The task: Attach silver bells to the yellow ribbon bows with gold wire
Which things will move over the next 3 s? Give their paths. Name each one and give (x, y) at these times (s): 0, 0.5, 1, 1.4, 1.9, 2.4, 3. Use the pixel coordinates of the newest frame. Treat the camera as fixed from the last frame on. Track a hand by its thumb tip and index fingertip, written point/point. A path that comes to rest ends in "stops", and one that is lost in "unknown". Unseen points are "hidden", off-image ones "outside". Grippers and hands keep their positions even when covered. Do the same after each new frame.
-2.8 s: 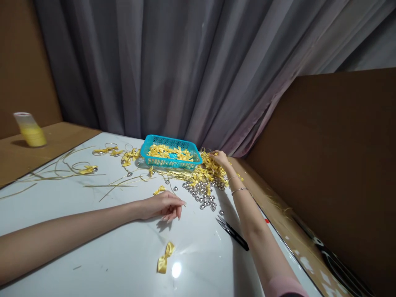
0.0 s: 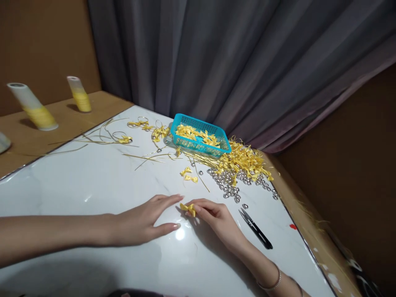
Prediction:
yellow ribbon bow: (188, 209) (177, 210) (178, 213) (175, 216) (178, 221) (176, 213) (177, 215)
left hand: (175, 226)/(183, 199) (175, 213)/(177, 211) (177, 207)/(174, 218) (176, 217)/(173, 223) (178, 211)/(174, 225) (178, 207)/(173, 219) (178, 215)/(175, 222)
right hand: (194, 206)/(184, 209) (179, 212)/(177, 211) (182, 213)/(180, 216) (179, 216)/(177, 221) (182, 209)/(182, 221) (179, 217)/(180, 215) (186, 211)/(187, 216)

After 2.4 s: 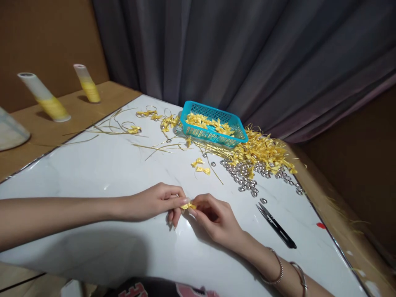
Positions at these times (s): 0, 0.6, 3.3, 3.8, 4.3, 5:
yellow ribbon bow: (188, 205) (190, 209) hidden hidden (194, 205) (193, 189)
thin gold wire: hidden hidden outside outside (391, 188) (203, 184)
left hand: (190, 200)/(185, 212) (191, 209)/(187, 215) unknown
right hand: (191, 210)/(192, 208) (199, 205)/(200, 210) outside unknown

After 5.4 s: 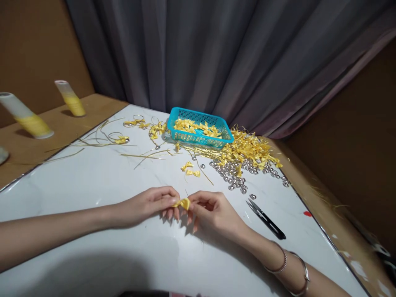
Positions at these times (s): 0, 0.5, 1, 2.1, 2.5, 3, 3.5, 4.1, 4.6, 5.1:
yellow ribbon bow: (182, 204) (178, 208) (176, 206) (172, 207) (173, 208) (177, 223) (179, 225) (182, 206) (179, 199) (179, 201)
thin gold wire: (187, 196) hidden hidden hidden hidden (179, 206) (184, 203) (190, 200) (186, 206) (186, 207)
left hand: (180, 199)/(180, 209) (179, 203)/(172, 219) (179, 210)/(182, 208) (180, 224)/(179, 222) (179, 218)/(172, 225) (173, 231)/(170, 236) (179, 221)/(166, 231) (180, 205)/(177, 217) (178, 197)/(172, 211) (178, 196)/(170, 212)
right hand: (184, 205)/(181, 209) (174, 216)/(176, 231) (182, 213)/(184, 217) (179, 210)/(182, 216) (178, 210)/(184, 214) (181, 214)/(186, 223) (180, 223)/(190, 226) (192, 197)/(191, 206) (190, 211)/(186, 219) (191, 211)/(188, 222)

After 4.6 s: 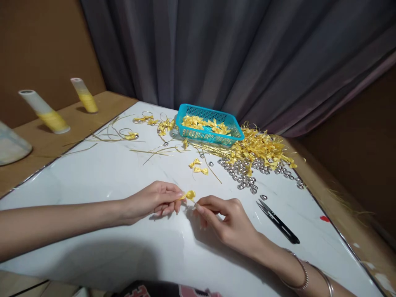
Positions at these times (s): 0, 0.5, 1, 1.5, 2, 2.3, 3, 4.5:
yellow ribbon bow: (187, 196) (187, 197) (187, 197) (187, 194) (186, 191) (183, 177) (197, 112) hidden
yellow ribbon bow: (201, 170) (201, 170) (201, 170) (201, 170) (201, 170) (201, 170) (204, 173) (227, 201)
thin gold wire: (194, 203) (194, 204) (193, 204) (191, 201) (190, 198) (198, 193) hidden hidden
left hand: (187, 194)/(180, 207) (187, 193)/(178, 208) (186, 195)/(181, 207) (185, 193)/(180, 204) (184, 195)/(179, 199) (181, 177)/(176, 187) (196, 109)/(197, 113) (221, 199)/(216, 211)
right hand: (199, 208)/(194, 216) (200, 209)/(196, 219) (199, 207)/(196, 220) (197, 207)/(192, 217) (197, 205)/(190, 210) (206, 197)/(200, 204) (219, 183)/(215, 185) (232, 202)/(232, 208)

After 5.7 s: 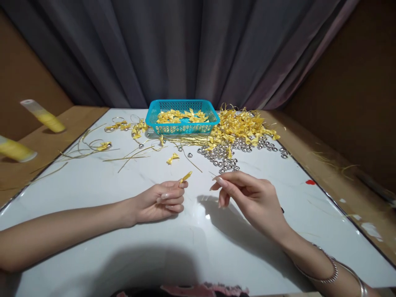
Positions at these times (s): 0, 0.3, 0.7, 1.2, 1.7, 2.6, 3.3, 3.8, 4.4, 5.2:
yellow ribbon bow: (184, 178) (180, 181) (193, 187) (194, 188) (193, 190) (192, 185) (191, 183) stops
thin gold wire: (213, 176) (206, 181) (199, 199) (200, 194) (205, 194) (200, 194) (197, 191) stops
left hand: (184, 191)/(182, 187) (182, 199)/(171, 193) (190, 190)/(184, 195) (189, 189)/(185, 196) (192, 190)/(190, 197) (191, 185)/(188, 199) (191, 184)/(188, 192) (190, 182)/(187, 191) (191, 183)/(189, 191) (190, 187)/(193, 194)
right hand: (221, 180)/(215, 188) (215, 186)/(210, 194) (219, 205)/(200, 207) (219, 203)/(198, 204) (221, 200)/(205, 200) (209, 200)/(204, 206) (205, 199)/(200, 204) (201, 198)/(198, 206) (199, 196)/(195, 203) (204, 196)/(199, 202)

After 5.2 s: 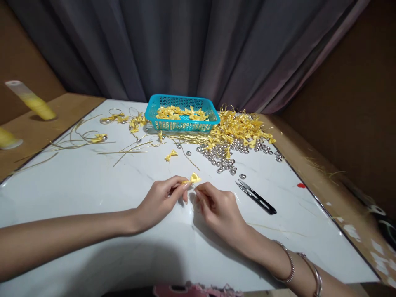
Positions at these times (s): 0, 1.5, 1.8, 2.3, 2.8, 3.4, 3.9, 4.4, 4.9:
yellow ribbon bow: (191, 180) (197, 186) (195, 197) (196, 201) (196, 199) (198, 201) (199, 212) (197, 215) (195, 209)
thin gold wire: (193, 188) (189, 198) (197, 181) (195, 191) (196, 185) (190, 189) (203, 188) (286, 142) (302, 150)
left hand: (190, 185)/(192, 192) (191, 191)/(198, 192) (192, 195)/(192, 209) (197, 200)/(195, 210) (197, 197)/(193, 208) (197, 197)/(195, 209) (200, 206)/(198, 214) (197, 210)/(193, 218) (196, 204)/(195, 213)
right hand: (203, 194)/(197, 200) (192, 202)/(192, 209) (202, 179)/(202, 173) (193, 192)/(195, 172) (200, 178)/(208, 165) (190, 187)/(200, 202) (202, 170)/(212, 185) (291, 133)/(302, 141) (315, 140)/(330, 144)

